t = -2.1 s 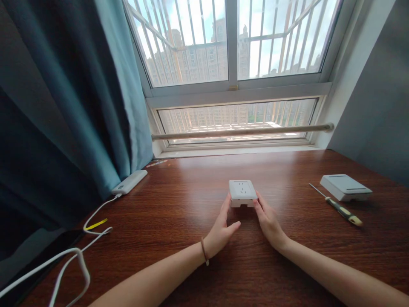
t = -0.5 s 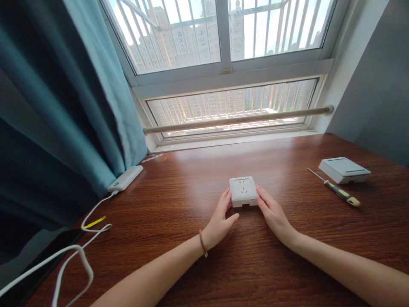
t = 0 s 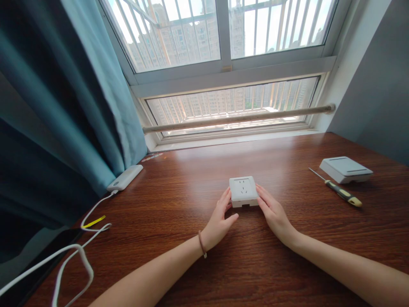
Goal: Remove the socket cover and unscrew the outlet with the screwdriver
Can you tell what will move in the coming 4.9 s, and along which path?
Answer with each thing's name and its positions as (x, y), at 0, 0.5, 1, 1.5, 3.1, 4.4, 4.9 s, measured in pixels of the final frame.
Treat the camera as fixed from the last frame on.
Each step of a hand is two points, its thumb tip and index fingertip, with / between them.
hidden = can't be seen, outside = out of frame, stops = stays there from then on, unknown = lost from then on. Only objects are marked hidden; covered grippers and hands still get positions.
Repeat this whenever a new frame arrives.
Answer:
white square socket cover frame: (243, 188) (242, 186) (245, 182) (278, 163) (276, 169) stops
white power outlet box: (243, 194) (243, 196) (244, 194) (243, 192) (250, 200) stops
yellow and black screwdriver: (339, 190) (339, 190) (339, 190) (339, 190) (339, 190) (317, 171) (280, 163)
left hand: (239, 215)/(237, 189) (240, 215)/(234, 188) (239, 218)/(237, 190) (236, 214)/(241, 196) (241, 226)/(249, 213) (240, 215)/(237, 193) (239, 205)/(238, 188)
right hand: (257, 198)/(252, 185) (256, 200)/(253, 183) (261, 187)/(260, 182) (285, 168)/(285, 165) (288, 173)/(281, 171) (313, 174)/(315, 173) (279, 169)/(271, 157)

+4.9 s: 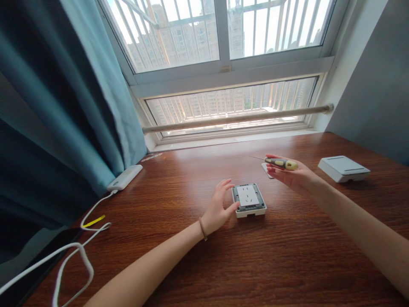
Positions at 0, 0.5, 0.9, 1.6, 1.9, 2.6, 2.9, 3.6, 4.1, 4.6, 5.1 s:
yellow and black screwdriver: (277, 162) (258, 163) (254, 167) (252, 169) (251, 174) (243, 169) stops
right hand: (278, 168)/(270, 157) (248, 165)/(255, 168) (245, 169)/(253, 175) (245, 172)/(253, 176) (243, 180)/(248, 180) (244, 177)/(244, 153) (249, 169)/(245, 153) (251, 166)/(248, 154) (250, 165)/(250, 153) (250, 167)/(246, 156) (251, 165)/(246, 154)

